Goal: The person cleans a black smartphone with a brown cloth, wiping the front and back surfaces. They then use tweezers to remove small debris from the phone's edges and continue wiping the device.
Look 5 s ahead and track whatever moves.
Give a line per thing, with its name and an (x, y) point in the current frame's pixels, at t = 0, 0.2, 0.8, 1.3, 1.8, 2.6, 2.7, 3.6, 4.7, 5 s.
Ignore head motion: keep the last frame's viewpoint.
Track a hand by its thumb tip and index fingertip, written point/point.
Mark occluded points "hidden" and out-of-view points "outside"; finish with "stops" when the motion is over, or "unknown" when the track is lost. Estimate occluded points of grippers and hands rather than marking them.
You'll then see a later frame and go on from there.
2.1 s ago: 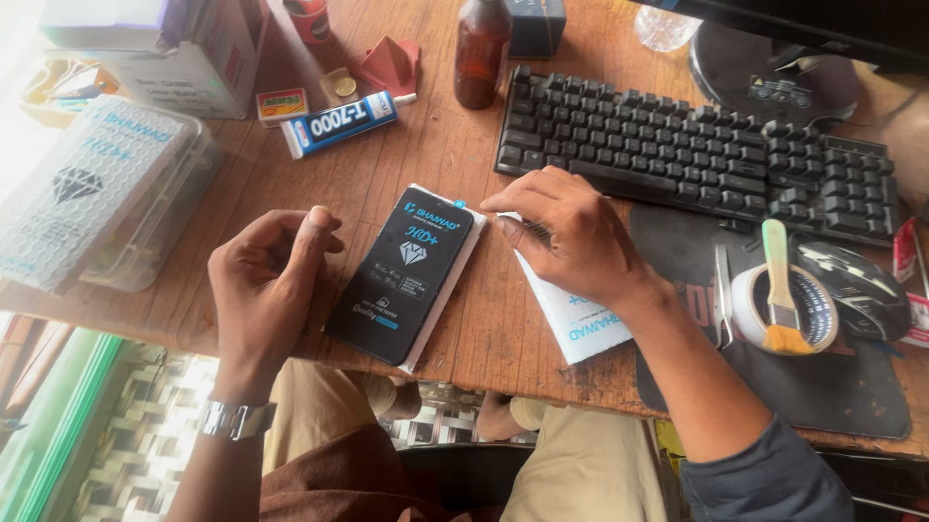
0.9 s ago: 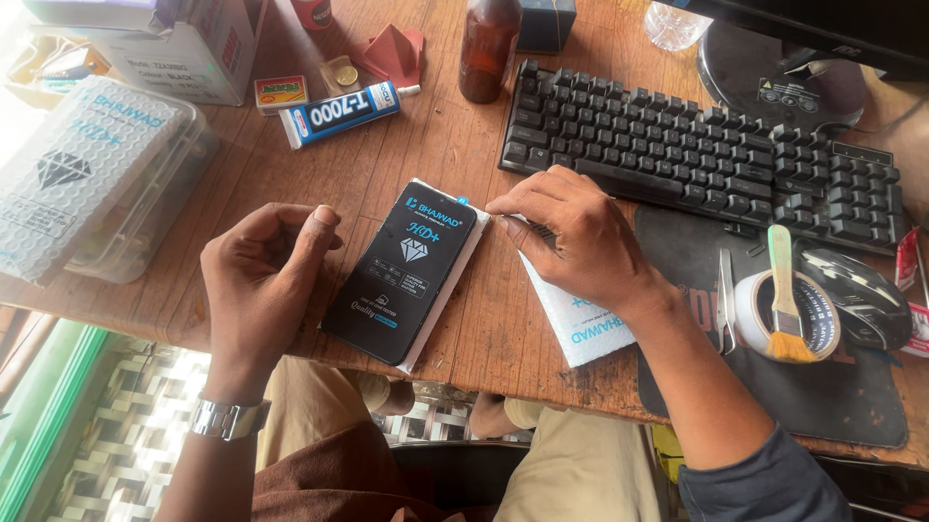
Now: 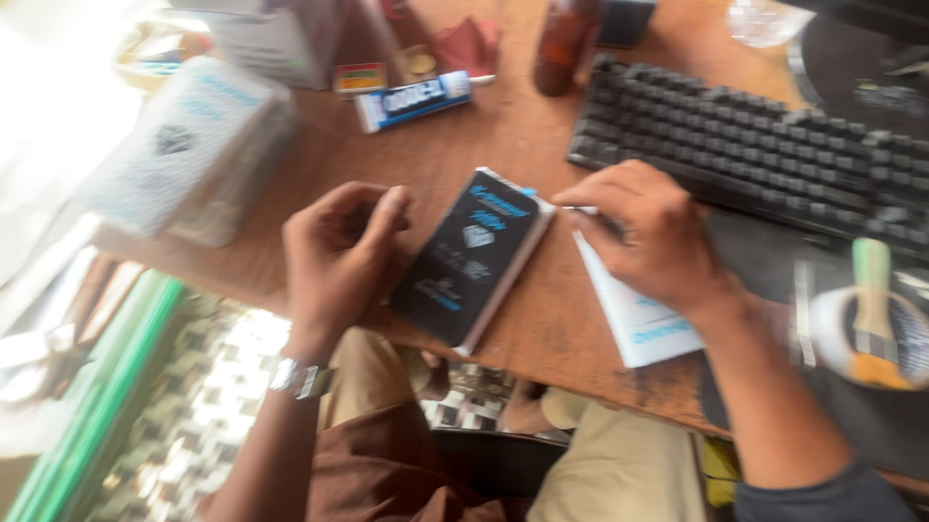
black smartphone: (464, 258) (464, 258) (464, 258) (464, 258) (464, 258) (464, 258) (464, 258) (476, 266) (478, 276) (479, 276)
left hand: (399, 194)/(402, 199) (396, 196)/(400, 203) (372, 269)/(383, 249) (415, 310)/(401, 279) (420, 307)/(408, 280) (424, 319)/(406, 282) (444, 364)/(407, 272) (472, 370)/(377, 265) (461, 369)/(385, 272) (463, 372)/(395, 282)
right hand: (569, 216)/(561, 201) (577, 211)/(571, 192) (516, 357)/(498, 313) (531, 390)/(467, 353) (589, 275)/(534, 251) (593, 250)/(552, 211) (585, 224)/(571, 179) (525, 257)/(553, 218) (524, 352)/(440, 297) (559, 303)/(483, 242)

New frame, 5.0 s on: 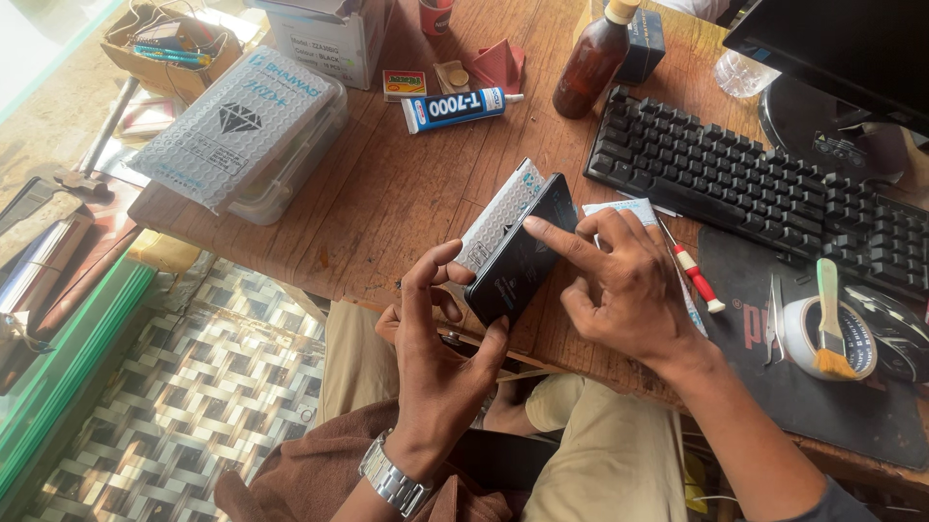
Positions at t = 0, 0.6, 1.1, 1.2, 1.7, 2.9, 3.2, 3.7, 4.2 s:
black smartphone: (523, 251) (524, 251) (523, 250) (520, 251) (530, 260) (543, 282) (545, 286) (546, 247) (537, 205)
left hand: (501, 334)/(456, 248) (502, 331)/(456, 250) (502, 331)/(457, 251) (501, 332)/(457, 253) (496, 308)/(436, 241) (549, 316)/(521, 271) (547, 310)/(520, 269) (537, 240)/(514, 226) (518, 187)/(506, 198)
right hand: (583, 282)/(531, 221) (609, 251)/(569, 180) (608, 252)/(570, 180) (586, 232)/(585, 173) (571, 231)/(581, 195) (540, 257)/(541, 211) (563, 238)/(568, 191) (637, 273)/(650, 219) (553, 316)/(563, 256)

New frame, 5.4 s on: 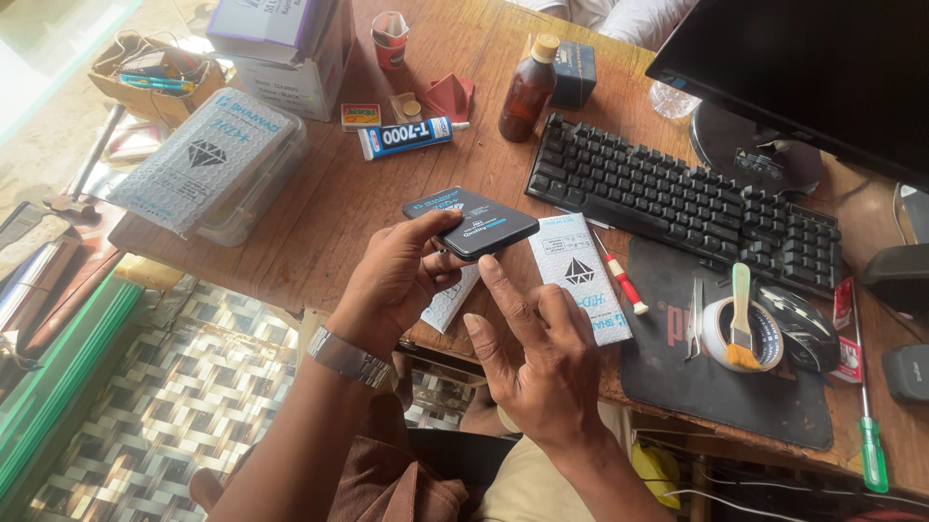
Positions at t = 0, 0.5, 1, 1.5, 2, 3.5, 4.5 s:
black smartphone: (470, 222) (467, 224) (464, 222) (464, 224) (468, 224) (494, 243) (483, 266)
left hand: (447, 212)/(455, 218) (443, 213)/(450, 223) (440, 214)/(449, 224) (442, 214)/(447, 222) (443, 215)/(447, 225) (476, 237)/(484, 205) (463, 251)/(488, 252)
right hand: (468, 320)/(487, 258) (479, 310)/(507, 250) (477, 317)/(502, 253) (465, 327)/(485, 262) (468, 325)/(485, 257) (484, 358)/(540, 249) (496, 312)/(561, 207)

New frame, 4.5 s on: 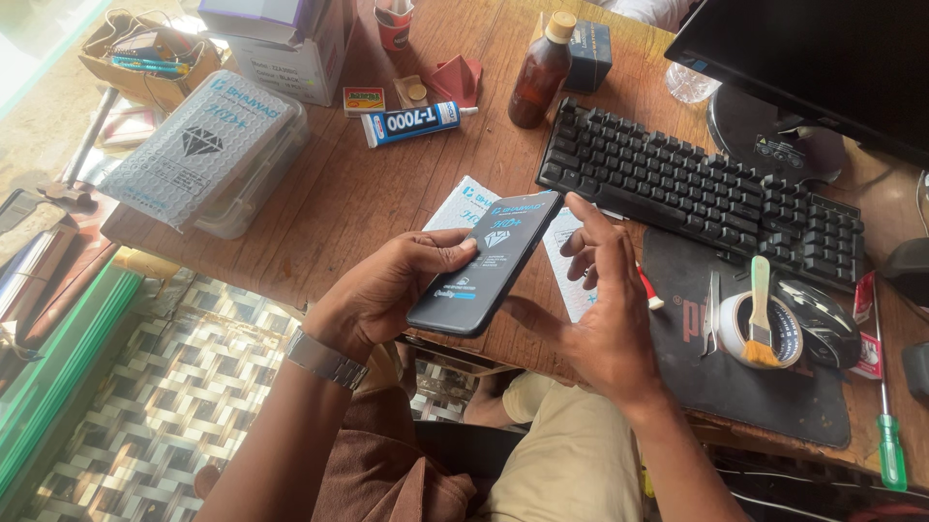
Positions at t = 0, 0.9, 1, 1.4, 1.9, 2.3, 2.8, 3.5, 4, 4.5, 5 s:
black smartphone: (488, 262) (477, 256) (479, 254) (480, 256) (482, 257) (482, 260) (498, 254) (470, 241) (487, 243) stops
left hand: (467, 246)/(493, 248) (458, 240)/(488, 227) (460, 239)/(492, 223) (461, 243)/(492, 225) (463, 244)/(495, 223) (463, 245)/(493, 225) (472, 262)/(520, 234) (420, 223)/(450, 216) (439, 226)/(467, 225) stops
right hand: (500, 311)/(571, 202) (504, 317)/(528, 248) (502, 317)/(526, 247) (503, 318)/(525, 248) (503, 316)/(527, 248) (503, 317)/(551, 234) (563, 223)/(568, 200) (561, 245)/(546, 219) (539, 255)/(552, 225) (539, 255)/(554, 225) (531, 256)/(552, 226)

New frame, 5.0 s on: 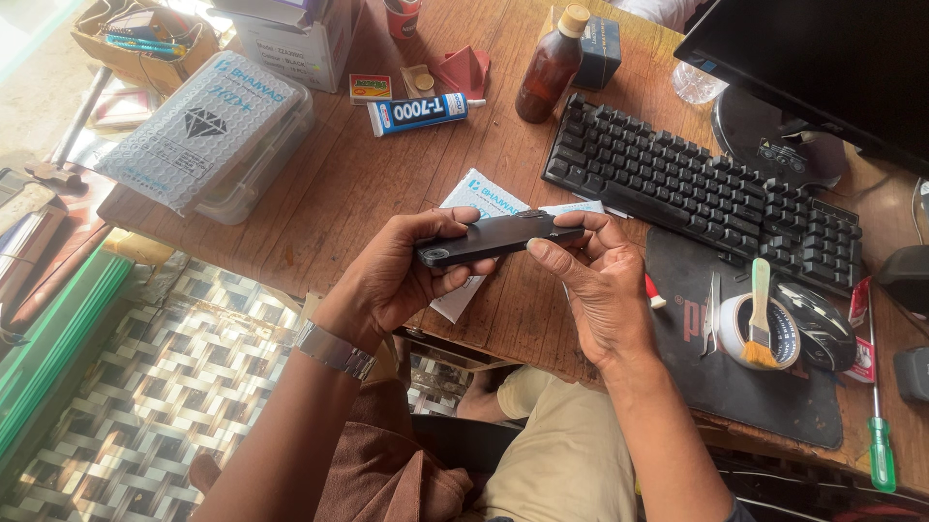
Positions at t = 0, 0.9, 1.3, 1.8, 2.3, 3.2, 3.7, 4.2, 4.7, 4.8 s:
black smartphone: (496, 238) (472, 258) (473, 259) (479, 280) (478, 271) stops
left hand: (448, 220)/(473, 219) (447, 268)/(454, 222) (449, 276)/(454, 229) (471, 317)/(459, 250) (478, 327)/(465, 242) (467, 333)/(453, 247) stops
right hand: (538, 252)/(560, 223) (537, 308)/(540, 252) (534, 307)/(536, 250) (530, 244)/(518, 197) (514, 232)/(491, 203) (588, 207)/(571, 171) (495, 253)/(469, 222) (490, 314)/(452, 307) (529, 354)/(510, 343) (526, 353)/(506, 342)

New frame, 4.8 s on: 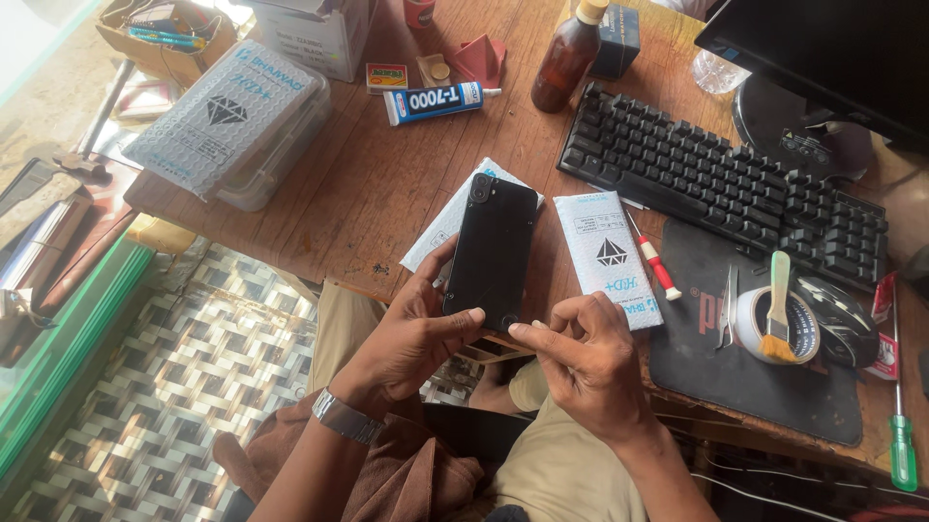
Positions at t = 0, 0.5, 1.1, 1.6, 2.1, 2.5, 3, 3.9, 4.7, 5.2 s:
black smartphone: (491, 254) (489, 251) (491, 251) (490, 251) (496, 241) (511, 211) (482, 205) (485, 208) (478, 228) (478, 228)
white bubble-wrap sleeve: (447, 222) (447, 222) (447, 222) (447, 222) (447, 222) (479, 212) (515, 223) stops
brown cloth: (395, 470) (395, 470) (395, 470) (395, 470) (395, 470) (395, 470) (395, 470) (395, 470) (479, 397) (707, 402)
left hand: (477, 314)/(466, 236) (478, 313)/(464, 237) (469, 314)/(462, 240) (477, 310)/(466, 232) (478, 300)/(473, 222) (468, 278)/(505, 203) (424, 237)/(505, 197) (463, 262)/(485, 180) (494, 423)/(511, 362) (661, 413)/(656, 374)
right hand: (534, 341)/(515, 328) (519, 361)/(515, 316) (464, 443)/(450, 332) (534, 342)/(546, 235) (619, 285)/(569, 256) (560, 263)/(574, 219) (577, 267)/(588, 234) (499, 401)/(501, 390) (527, 420)/(516, 416) (756, 370)/(750, 355)

